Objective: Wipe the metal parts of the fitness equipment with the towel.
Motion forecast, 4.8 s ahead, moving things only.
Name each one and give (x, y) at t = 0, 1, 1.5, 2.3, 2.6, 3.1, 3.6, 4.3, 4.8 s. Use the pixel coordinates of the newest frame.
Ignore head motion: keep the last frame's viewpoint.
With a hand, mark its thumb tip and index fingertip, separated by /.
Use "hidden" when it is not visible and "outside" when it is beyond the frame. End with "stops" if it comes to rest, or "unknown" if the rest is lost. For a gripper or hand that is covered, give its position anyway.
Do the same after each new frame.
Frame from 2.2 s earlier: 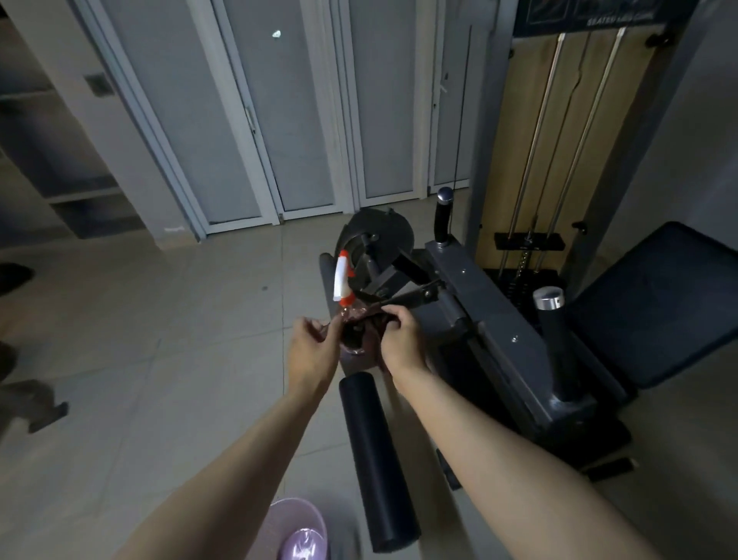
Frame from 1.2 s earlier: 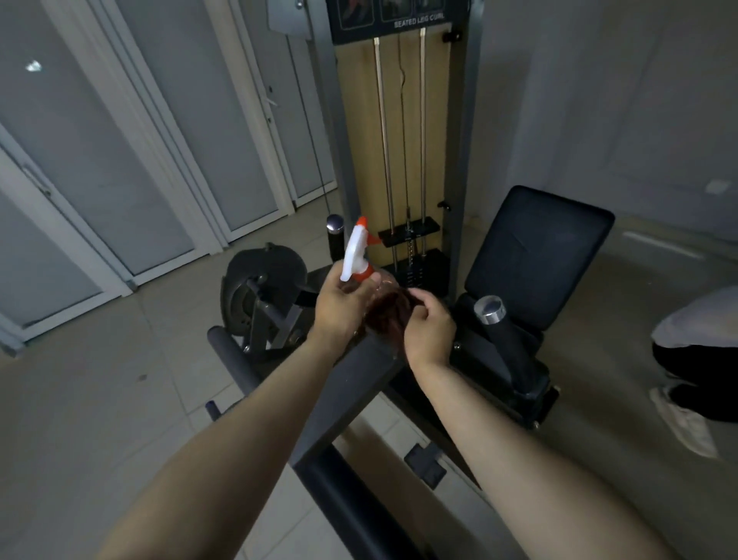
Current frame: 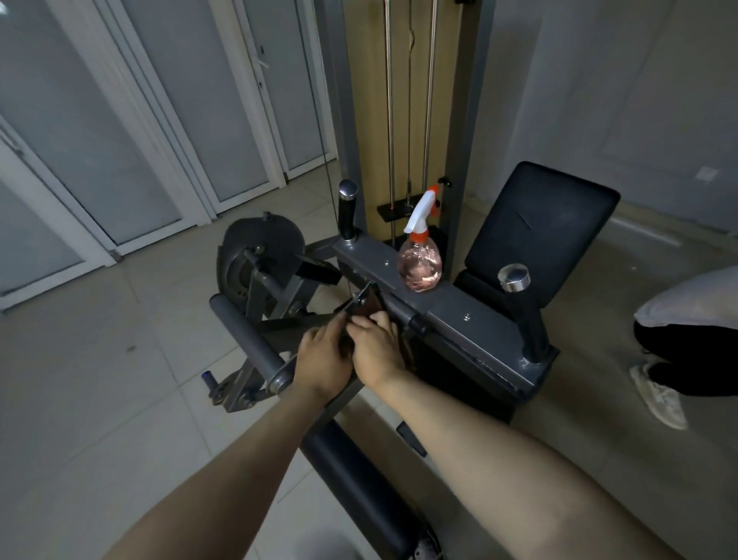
dark brown towel: (369, 314) (388, 313) (383, 308) (310, 378) (356, 333) (345, 359) (278, 434) (341, 417) (338, 404)
left hand: (348, 345)/(344, 318) (400, 338)/(370, 299) (399, 340)/(365, 298) (283, 386)/(282, 365) (280, 384)/(287, 366) (277, 388)/(286, 367) (270, 430)/(278, 405) (324, 390)/(309, 360) (339, 389)/(313, 338)
right hand: (358, 334)/(349, 317) (392, 309)/(396, 293) (393, 312)/(394, 294) (321, 399)/(314, 377) (373, 349)/(368, 326) (356, 366)/(341, 338) (291, 446)/(274, 428) (336, 372)/(334, 354) (341, 390)/(325, 365)

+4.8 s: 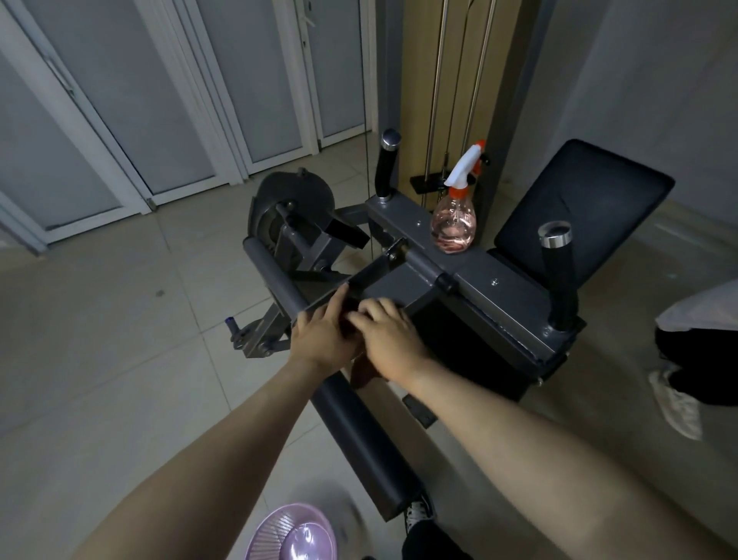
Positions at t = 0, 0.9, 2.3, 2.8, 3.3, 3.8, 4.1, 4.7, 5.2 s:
dark brown towel: (359, 346) (364, 305) (400, 313) (402, 302) (435, 313) (388, 338) (347, 371) (409, 349) (471, 327)
left hand: (362, 331)/(343, 281) (371, 329)/(360, 294) (383, 315)/(375, 290) (383, 313)/(374, 290) (383, 315)/(375, 291) (371, 320)/(371, 299) (339, 351)/(334, 328) (420, 347)/(411, 329) (468, 294)/(456, 290)
right hand: (364, 333)/(351, 309) (369, 330)/(363, 302) (416, 300)/(413, 280) (404, 302)/(400, 277) (457, 299)/(466, 297) (401, 325)/(407, 307) (351, 360)/(354, 344) (420, 344)/(412, 325) (552, 373)/(543, 366)

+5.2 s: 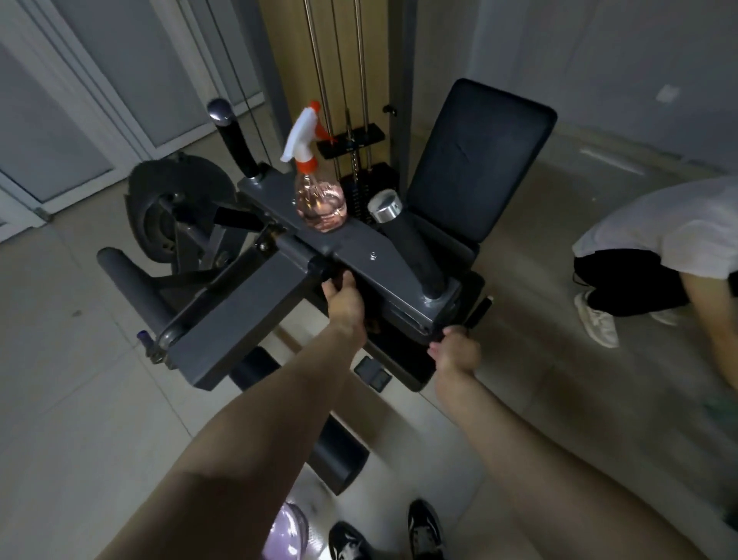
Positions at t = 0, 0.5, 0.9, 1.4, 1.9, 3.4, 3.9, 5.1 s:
dark brown towel: (360, 306) (416, 336) (362, 378) (90, 524) outside (273, 208) (253, 198) (252, 197)
left hand: (348, 274)/(341, 270) (395, 324)/(399, 318) (358, 374)/(353, 364) (38, 500)/(48, 522) outside (270, 234)/(286, 206) (239, 208)/(261, 189) (233, 203)/(252, 187)
right hand: (446, 336)/(438, 331) (449, 322)/(452, 315) (382, 372)/(376, 373) (123, 459)/(150, 449) outside (256, 219)/(282, 205) (255, 226)/(277, 208) (262, 231)/(264, 221)

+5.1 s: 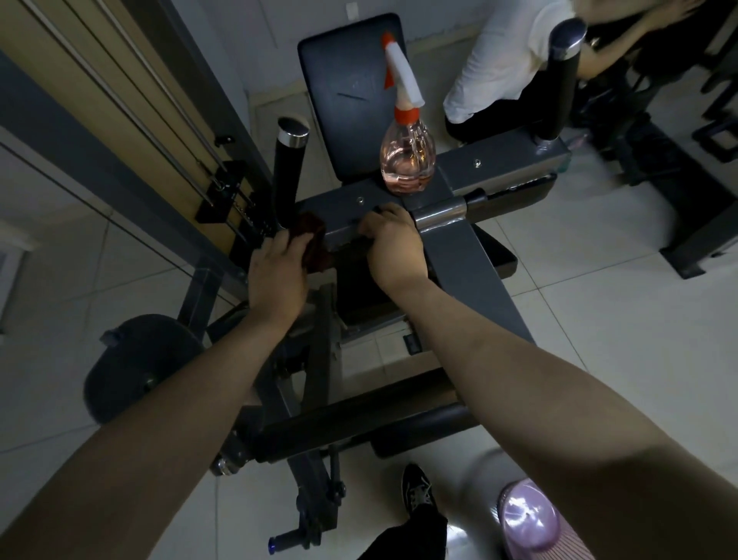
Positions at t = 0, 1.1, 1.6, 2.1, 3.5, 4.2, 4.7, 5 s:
dark brown towel: (312, 240) (444, 387) (335, 429) (391, 415) (500, 356) (384, 418) (304, 446) (374, 417)
left hand: (298, 266)/(303, 232) (454, 390)/(467, 376) (332, 442)/(341, 431) (389, 425)/(388, 411) (482, 418)/(455, 358) (347, 459)/(315, 412) (322, 459)/(280, 423) (324, 462)/(295, 416)
right hand: (380, 240)/(366, 234) (466, 390)/(450, 356) (337, 437)/(326, 395) (394, 420)/(385, 385) (537, 372)/(537, 348) (412, 421)/(390, 390) (316, 467)/(296, 420) (398, 429)/(384, 380)

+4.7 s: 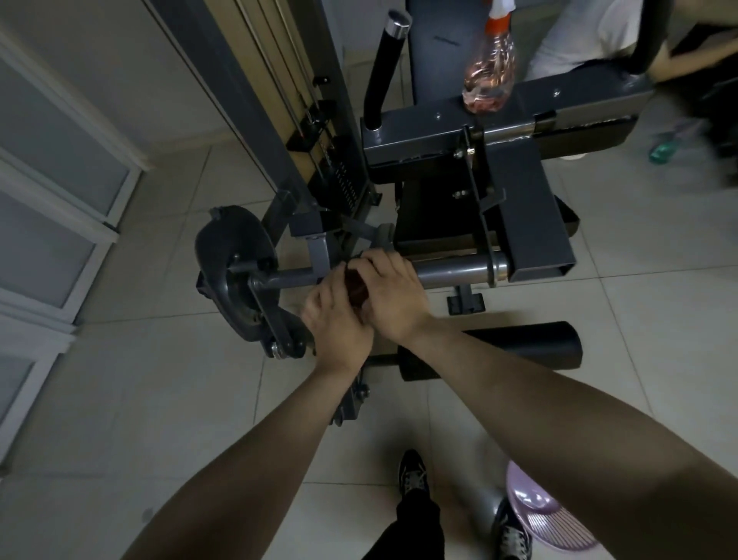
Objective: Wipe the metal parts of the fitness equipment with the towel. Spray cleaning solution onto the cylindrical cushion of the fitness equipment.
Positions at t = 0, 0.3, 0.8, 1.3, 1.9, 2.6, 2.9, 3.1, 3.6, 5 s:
pink spray bottle with white and orange trigger: (491, 62) (491, 62) (491, 62) (491, 62) (495, 33) (497, 109) (513, 328) (526, 411) (481, 442) (494, 407)
dark brown towel: (356, 286) (415, 279) (403, 286) (430, 250) (457, 107) (480, 199) (483, 329) (507, 404) (464, 433) (463, 414)
left hand: (368, 303)/(341, 267) (368, 307)/(354, 266) (387, 322)/(375, 273) (435, 273)/(426, 229) (450, 113)/(456, 87) (458, 152)/(482, 139) (473, 285)/(485, 273) (494, 358)/(504, 344) (468, 397)/(475, 385) (464, 380)/(463, 361)
right hand: (363, 304)/(354, 266) (433, 294)/(429, 250) (409, 294)/(410, 255) (438, 251)/(436, 236) (467, 33)/outside (494, 56)/(500, 98) (535, 249)/(527, 235) (541, 334)/(535, 324) (484, 391)/(488, 384) (500, 393)/(495, 388)

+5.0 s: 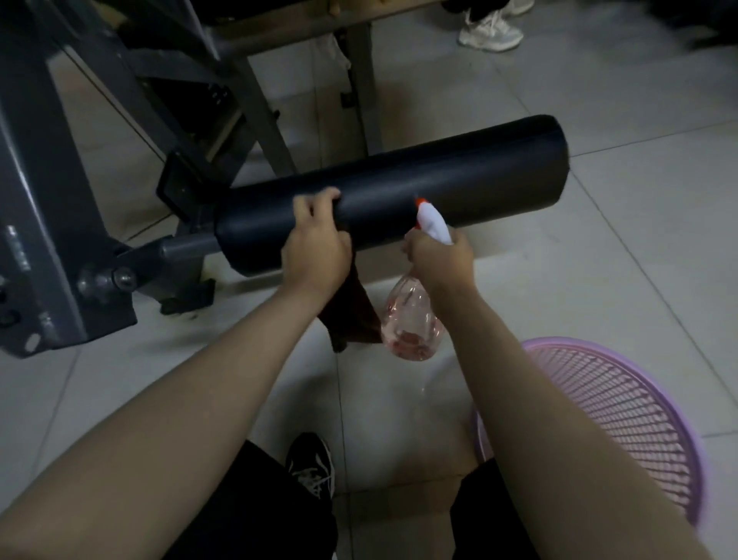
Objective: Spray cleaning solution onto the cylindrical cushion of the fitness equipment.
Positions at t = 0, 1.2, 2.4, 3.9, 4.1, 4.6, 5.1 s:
pink spray bottle with white and orange trigger: (415, 298) (439, 308) (425, 306) (408, 301) (440, 296) (347, 339) (219, 397)
dark brown towel: (349, 309) (379, 346) (335, 343) (357, 287) (339, 308) (301, 314) (215, 429)
left hand: (339, 230)/(332, 189) (374, 262)/(375, 229) (349, 258)/(344, 227) (326, 249)/(316, 197) (334, 256)/(317, 200) (289, 274)/(303, 285) (220, 367)/(221, 394)
right hand: (413, 237)/(403, 230) (432, 243)/(433, 218) (411, 240)/(409, 212) (409, 234)/(405, 229) (453, 235)/(449, 217) (320, 298)/(325, 284) (227, 399)/(228, 354)

